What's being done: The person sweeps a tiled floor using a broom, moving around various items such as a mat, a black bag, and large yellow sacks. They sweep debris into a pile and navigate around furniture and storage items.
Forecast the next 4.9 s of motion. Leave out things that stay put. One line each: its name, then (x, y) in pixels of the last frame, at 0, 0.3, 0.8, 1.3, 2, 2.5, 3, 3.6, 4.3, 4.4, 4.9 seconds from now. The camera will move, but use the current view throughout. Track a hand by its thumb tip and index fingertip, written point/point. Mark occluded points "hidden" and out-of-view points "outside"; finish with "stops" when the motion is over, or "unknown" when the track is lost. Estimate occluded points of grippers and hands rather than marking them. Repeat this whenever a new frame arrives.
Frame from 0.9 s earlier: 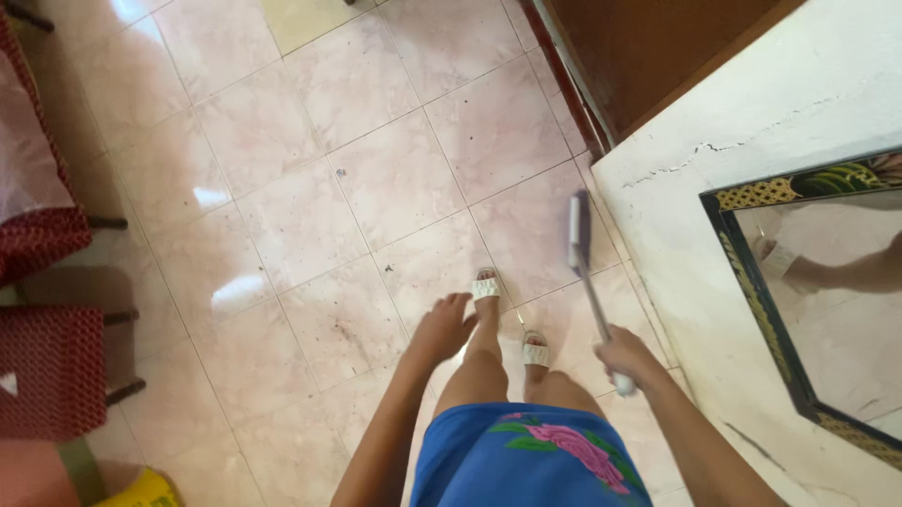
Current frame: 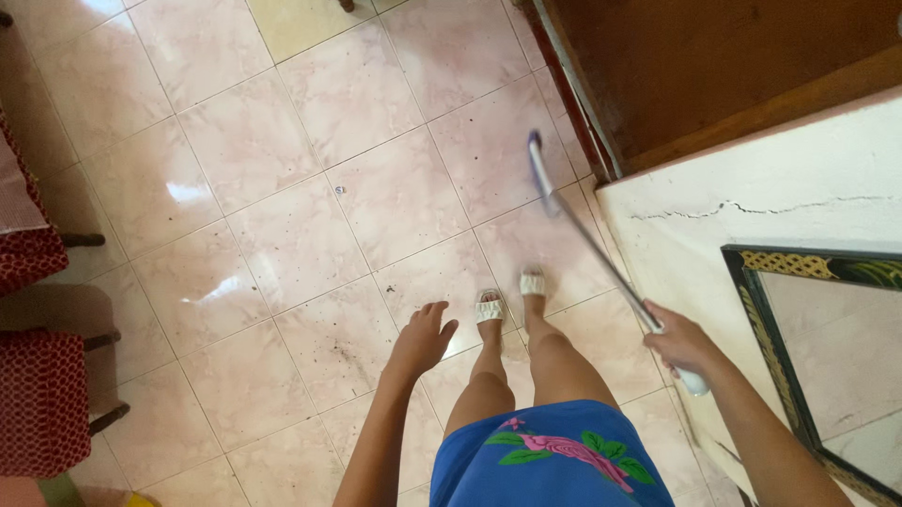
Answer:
long-handled broom with purple bristles: (595, 251) (624, 203) (636, 196) (625, 194) (638, 163) (528, 152) (561, 20) outside (396, 73) (410, 38) (561, 184)
left hand: (454, 323)/(444, 304) (448, 321)/(435, 302) (479, 303)/(464, 287) (489, 300)/(473, 287) (492, 294)/(474, 283) (486, 253)/(468, 243) (447, 128)/(431, 124) (400, 77)/(382, 83) (507, 116)/(493, 140) (516, 121)/(503, 146) (564, 175)/(553, 198)
right hand: (648, 345)/(648, 304) (635, 277)/(644, 241) (660, 267)/(667, 233) (660, 265)/(659, 231) (686, 224)/(682, 214) (586, 185)/(577, 183) (586, 58)/(586, 61) outside (470, 11)/(454, 33) outside/(463, 5) (566, 122)/(571, 129)

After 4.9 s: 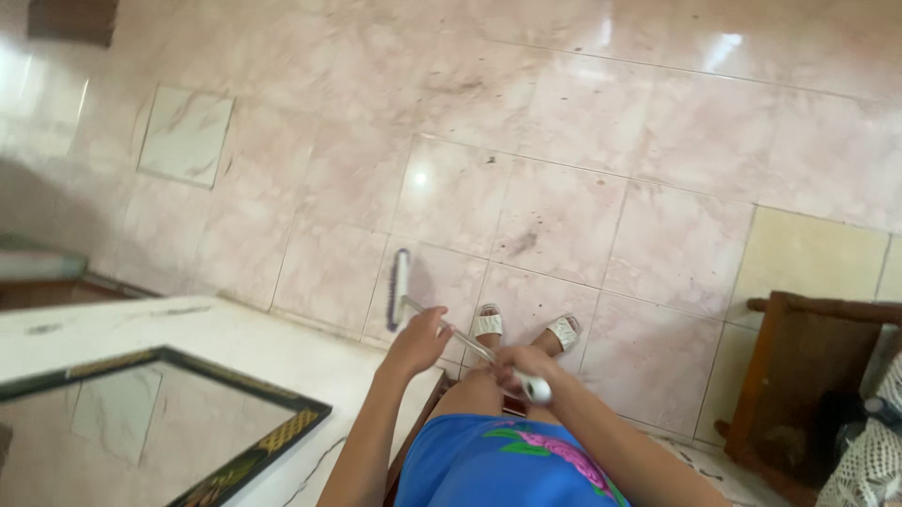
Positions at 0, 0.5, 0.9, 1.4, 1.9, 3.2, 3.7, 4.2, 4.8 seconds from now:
long-handled broom with purple bristles: (454, 331) (583, 275) (445, 265) (432, 234) (359, 173) (186, 19) outside outside outside
left hand: (452, 328)/(444, 311) (366, 307)/(360, 293) (357, 310)/(351, 300) (328, 291)/(321, 289) (285, 241)/(283, 237) (130, 85)/(140, 87) outside/(115, 0) outside outside
right hand: (495, 369)/(487, 369) (605, 321)/(612, 307) (484, 300)/(490, 308) (483, 254)/(478, 258) (380, 216)/(385, 208) (212, 48)/(217, 47) (310, 19)/(315, 22) outside outside

